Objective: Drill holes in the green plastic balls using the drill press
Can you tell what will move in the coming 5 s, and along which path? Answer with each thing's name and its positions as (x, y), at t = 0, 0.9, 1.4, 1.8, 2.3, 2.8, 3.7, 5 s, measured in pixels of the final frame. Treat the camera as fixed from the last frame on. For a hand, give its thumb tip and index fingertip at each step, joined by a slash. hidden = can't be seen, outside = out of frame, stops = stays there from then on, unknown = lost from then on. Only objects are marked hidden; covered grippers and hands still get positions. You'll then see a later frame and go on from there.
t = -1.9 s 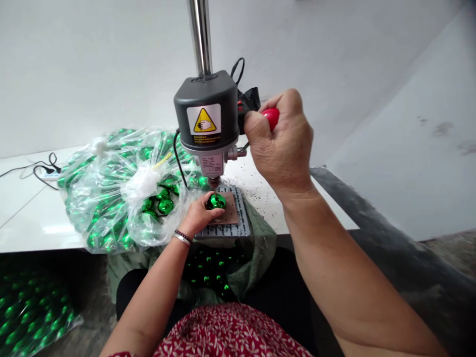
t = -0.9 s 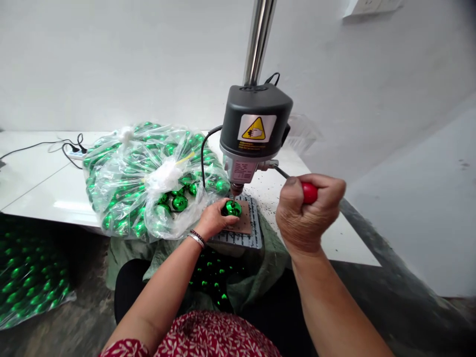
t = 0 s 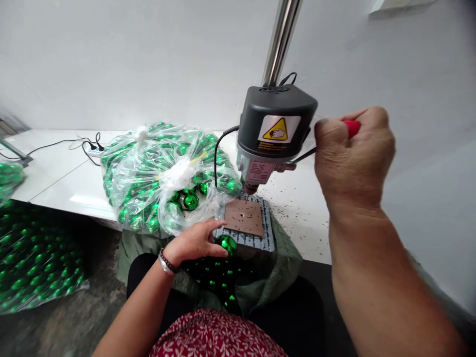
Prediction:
drill press lever with red knob: (344, 131) (341, 132) (342, 132) (339, 131) (338, 133) (342, 138) (333, 185) (333, 119)
shiny green plastic ball: (190, 201) (196, 192) (224, 205) (238, 204) (248, 208) (250, 209) (247, 210) (247, 196)
left hand: (227, 252)/(229, 224) (201, 195)/(198, 188) (219, 197)/(221, 193) (240, 208)/(234, 198) (245, 217)/(243, 200) (248, 220)/(247, 202) (249, 220)/(246, 207) unknown
right hand: (323, 125)/(331, 130) (318, 124)/(333, 129) (318, 122)/(334, 129) (324, 117)/(329, 127) (333, 116)/(322, 122) (335, 118)/(323, 128) (320, 176)/(320, 182) (360, 80)/(307, 113)

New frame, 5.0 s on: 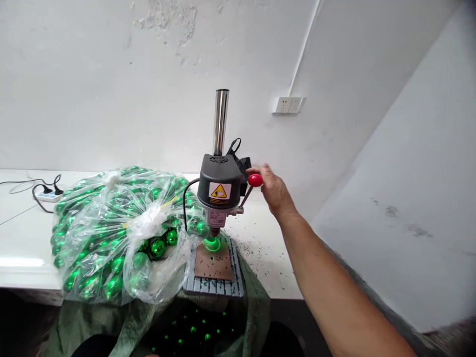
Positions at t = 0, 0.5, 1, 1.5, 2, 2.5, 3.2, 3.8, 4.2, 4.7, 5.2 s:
shiny green plastic ball: (158, 248) (158, 248) (161, 250) (164, 252) (158, 299) (160, 304) (163, 305) (164, 305) (163, 310) (166, 311) (168, 312)

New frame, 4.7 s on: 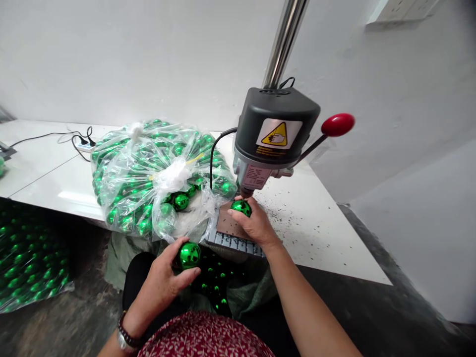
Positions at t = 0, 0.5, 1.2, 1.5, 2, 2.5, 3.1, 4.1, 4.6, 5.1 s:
shiny green plastic ball: (241, 208) (241, 210) (238, 209) (241, 210) (241, 210) (239, 211) (244, 218) (236, 261) (233, 269) (223, 265)
shiny green plastic ball: (190, 255) (192, 256) (192, 257) (196, 256) (196, 258) (198, 260) (203, 261) (195, 282) (187, 286) (185, 282)
left hand: (193, 266)/(188, 239) (194, 268)/(190, 240) (194, 271)/(191, 241) (198, 270)/(195, 240) (199, 272)/(196, 242) (200, 275)/(197, 244) (204, 275)/(202, 243) (198, 296)/(195, 262) (190, 301)/(187, 266) (192, 297)/(188, 266)
right hand: (230, 210)/(234, 202) (229, 209)/(237, 203) (239, 211)/(236, 198) (233, 210)/(235, 201) (231, 209)/(237, 202) (233, 208)/(236, 202) (237, 213)/(240, 204) (246, 251)/(232, 245) (238, 255)/(227, 252) (225, 265)/(223, 251)

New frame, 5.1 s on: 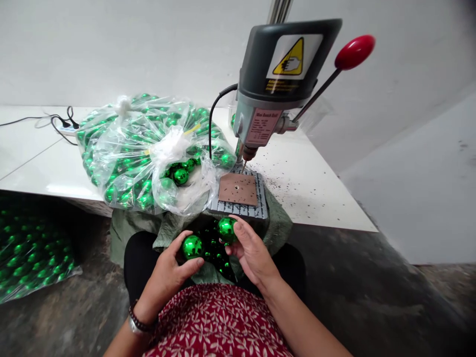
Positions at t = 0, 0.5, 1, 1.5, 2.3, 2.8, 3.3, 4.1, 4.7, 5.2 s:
shiny green plastic ball: (228, 229) (226, 237) (222, 243) (217, 244) hidden hidden hidden hidden hidden hidden
shiny green plastic ball: (193, 247) (189, 242) (200, 234) (196, 235) (190, 239) (193, 240) (207, 228) (229, 220) (230, 180) (235, 177)
left hand: (201, 257)/(193, 234) (188, 240)/(193, 236) (193, 225)/(204, 228) (189, 229)/(198, 229) (187, 237)/(190, 236) (191, 236)/(194, 237) (200, 225)/(207, 226) (235, 225)/(229, 205) (236, 179)/(231, 178) (244, 178)/(237, 175)
right hand: (231, 225)/(227, 217) (225, 241)/(227, 222) (226, 244)/(224, 226) (218, 251)/(218, 228) (244, 168)/(238, 166) (239, 171)/(239, 173) (231, 202)/(231, 208) (231, 233)/(231, 205) (255, 237)/(244, 233) (262, 247)/(251, 245)

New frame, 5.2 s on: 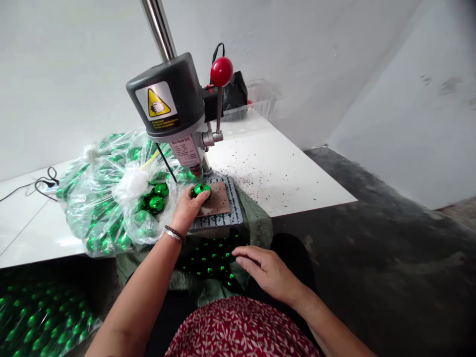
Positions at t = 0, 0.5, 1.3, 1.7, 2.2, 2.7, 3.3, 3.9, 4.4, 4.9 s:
drill press lever with red knob: (221, 75) (221, 75) (221, 75) (221, 75) (221, 75) (221, 80) (231, 122) (231, 144) (236, 164) (232, 131)
left hand: (208, 191)/(205, 189) (213, 199)/(203, 187) stops
right hand: (237, 257)/(230, 256) (240, 259)/(234, 258) (215, 84)/(218, 88) (190, 89)/(205, 105) (228, 11)/(220, 63) (212, 67)/(217, 94) (214, 104)/(227, 121) (220, 138)/(231, 149) (227, 160)/(230, 167) (221, 122)/(230, 133)

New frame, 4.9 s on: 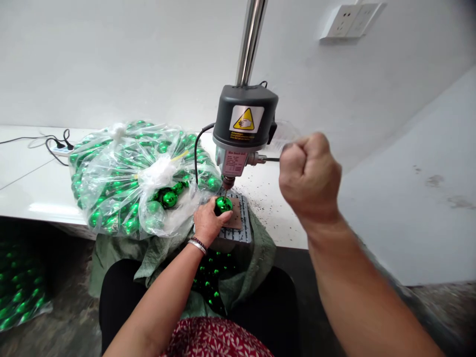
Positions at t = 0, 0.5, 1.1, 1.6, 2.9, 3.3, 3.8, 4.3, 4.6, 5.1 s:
drill press lever with red knob: (296, 161) (302, 140) (299, 140) (299, 140) (298, 141) (298, 138) (300, 138) (300, 137) (304, 136) (306, 133)
shiny green plastic ball: (223, 206) (213, 235) (204, 248) (201, 250) hidden hidden hidden hidden hidden hidden
shiny green plastic ball: (169, 199) (169, 199) (169, 199) (169, 199) (169, 199) (177, 198) (195, 216) (206, 208) (213, 202) (217, 203)
left hand: (229, 212)/(219, 202) (216, 247)/(212, 221) (205, 264)/(200, 231) (203, 267)/(207, 250) (173, 208)/(180, 200) (179, 203)/(179, 190) (183, 203)/(196, 203) (211, 207)/(210, 204) (218, 201)/(214, 194) (225, 208)/(218, 194)
right hand: (287, 149)/(291, 161) (296, 117)/(296, 136) (299, 123)/(295, 136) (302, 122)/(297, 137) (301, 121)/(293, 140) (301, 113)/(293, 138) (301, 116)/(293, 136) (298, 117)/(297, 135) (296, 117)/(299, 135) (299, 116)/(302, 134)

